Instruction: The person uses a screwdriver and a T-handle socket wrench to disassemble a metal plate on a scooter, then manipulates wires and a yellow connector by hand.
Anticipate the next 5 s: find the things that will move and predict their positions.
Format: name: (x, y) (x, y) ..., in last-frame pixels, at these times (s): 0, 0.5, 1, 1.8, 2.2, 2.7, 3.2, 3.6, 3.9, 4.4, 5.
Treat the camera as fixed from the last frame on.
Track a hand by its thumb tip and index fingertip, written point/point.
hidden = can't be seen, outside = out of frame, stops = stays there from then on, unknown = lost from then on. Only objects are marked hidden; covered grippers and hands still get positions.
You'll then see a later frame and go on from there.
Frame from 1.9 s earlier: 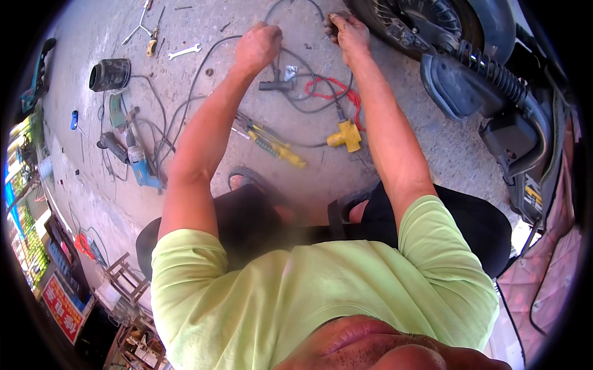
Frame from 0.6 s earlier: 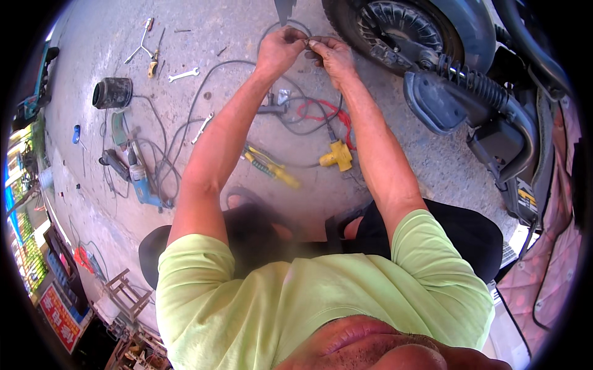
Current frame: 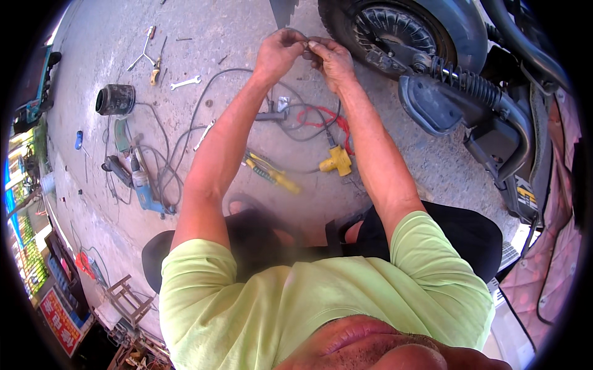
small metal screw: (307, 43) (307, 42) (304, 37) (306, 30) (310, 12) outside stops
left hand: (304, 45)/(302, 42) (302, 43)/(302, 41) (300, 36)/(300, 36) (303, 30)/(302, 30) (306, 13)/(303, 12) outside stops
right hand: (312, 45)/(307, 41) (312, 42)/(310, 38) (308, 39)/(303, 33) (310, 34)/(304, 30) (321, 14)/(311, 12) outside outside outside outside outside outside

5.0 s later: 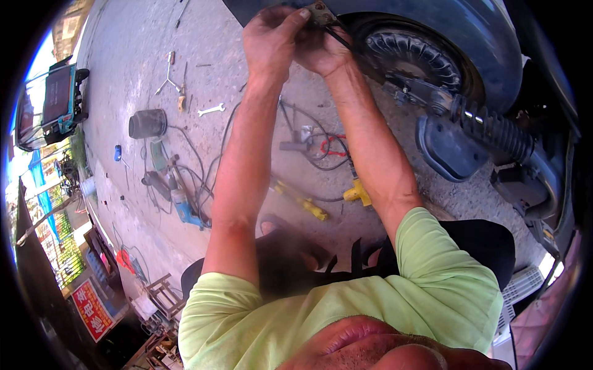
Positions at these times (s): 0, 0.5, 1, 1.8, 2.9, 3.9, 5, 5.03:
yellow-handled screwdriver: (305, 203) (305, 203) (305, 203) (305, 203) (305, 203) (310, 212) (250, 75) (251, 74)
left hand: (301, 13)/(295, 13) (301, 18)/(292, 15) (304, 17)/(294, 14) (300, 19)/(291, 12) (229, 132)/(227, 125) (320, 219)/(313, 209) (249, 92)/(247, 65) (249, 92)/(247, 66)
right hand: (313, 11)/(299, 8) (309, 10)/(288, 11) (311, 8)/(288, 10) (311, 7)/(285, 8) (330, 2)/outside outside (331, 7)/(294, 2) (329, 6)/(294, 2)

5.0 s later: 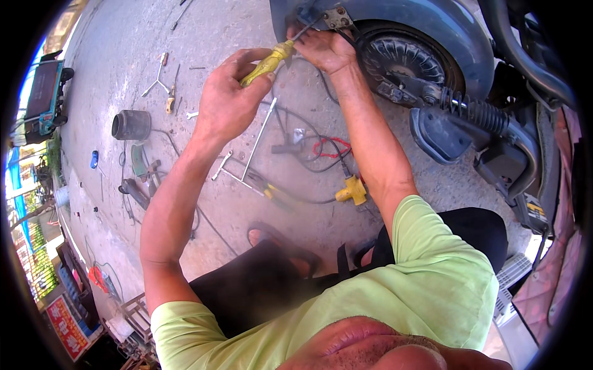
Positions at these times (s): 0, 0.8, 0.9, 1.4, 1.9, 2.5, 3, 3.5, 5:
yellow-handled screwdriver: (273, 59) (277, 58) (273, 63) (283, 51) (269, 52) (269, 50) (263, 58) (258, 54) (261, 51)
left hand: (269, 75)/(267, 53) (267, 72)/(268, 59) (263, 66)/(269, 60) (267, 77)/(275, 54) (246, 48)/(263, 50) (261, 67)/(259, 46) (246, 52)/(258, 63) (241, 50)/(249, 60) (255, 63)/(244, 52)

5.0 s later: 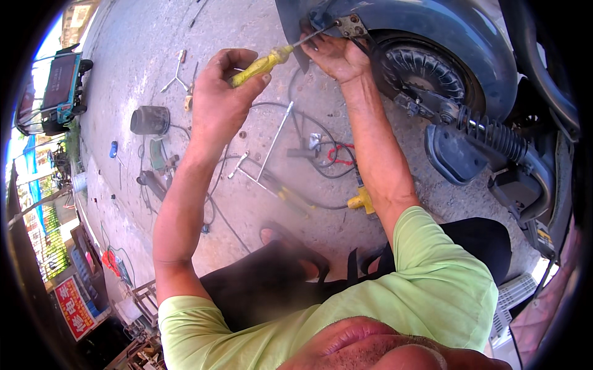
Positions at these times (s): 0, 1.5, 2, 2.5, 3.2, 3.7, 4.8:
yellow-handled screwdriver: (271, 61) (276, 60) (277, 62) (274, 67) (286, 57) (283, 56) (280, 60)
left hand: (265, 75)/(254, 63) (268, 78)/(260, 61) (271, 73)/(268, 67) (260, 64)/(270, 65) (274, 76)/(275, 52) (271, 75)/(269, 53) (268, 66)/(264, 52)

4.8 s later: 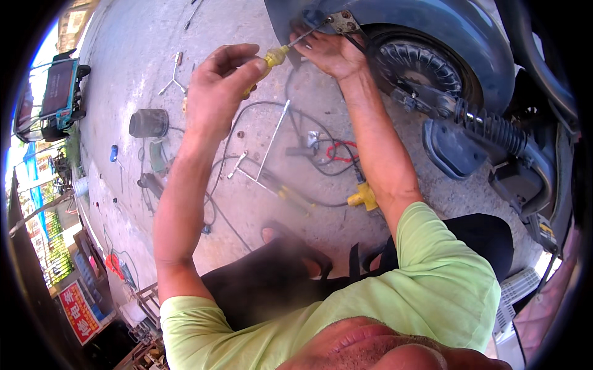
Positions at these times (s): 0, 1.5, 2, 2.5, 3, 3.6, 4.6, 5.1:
yellow-handled screwdriver: (272, 58) (261, 62) (272, 62) hidden hidden hidden (268, 51) (268, 57)
small silver wrench: (237, 166) (237, 166) (237, 166) (237, 166) (256, 147) (283, 123) (337, 43) (340, 40)
left hand: (261, 65)/(257, 51) (258, 60)/(259, 47) (270, 77)/(268, 50) (265, 62)/(266, 49) (265, 53)/(267, 42) (266, 59)/(267, 44) (264, 64)/(262, 41) (266, 69)/(264, 45)
right hand: (342, 15)/(308, 12) (336, 11)/(313, 11) (335, 12)/(313, 11) (241, 146)/(237, 142) (250, 152)/(249, 150) (272, 131)/(264, 127) (336, 40)/(331, 35) (340, 39)/(334, 41)

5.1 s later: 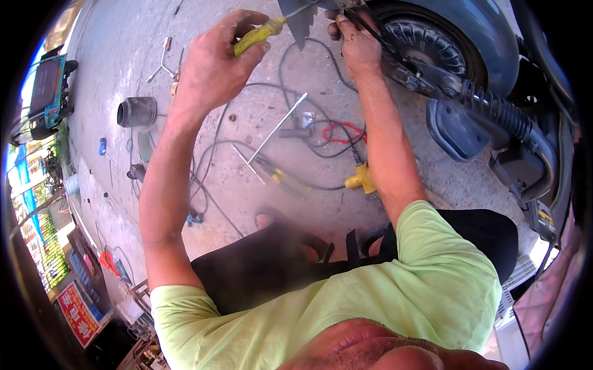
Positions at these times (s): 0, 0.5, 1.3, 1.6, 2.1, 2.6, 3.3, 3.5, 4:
yellow-handled screwdriver: (267, 31) (265, 31) (264, 35) (263, 35) (254, 18) (247, 20) (260, 39) (267, 33) (270, 33)
small silver wrench: (341, 18) (343, 18) (344, 15) (342, 16) hidden hidden hidden (329, 32) (329, 28)
left hand: (264, 43)/(262, 19) (262, 46)/(260, 22) (263, 49)/(258, 26) (262, 49)/(257, 25) (245, 33)/(250, 7) (246, 27)/(245, 18) (265, 53)/(256, 41) (261, 35)/(252, 17) (264, 39)/(258, 19)
right hand: (340, 18)/(333, 21) (342, 26)/(337, 15) (334, 12)/(328, 9) (330, 13)/(323, 11) (324, 21)/(322, 20) (326, 28)/(320, 27) (326, 28)/(322, 30) (326, 28)/(323, 27) (323, 30)/(321, 22)

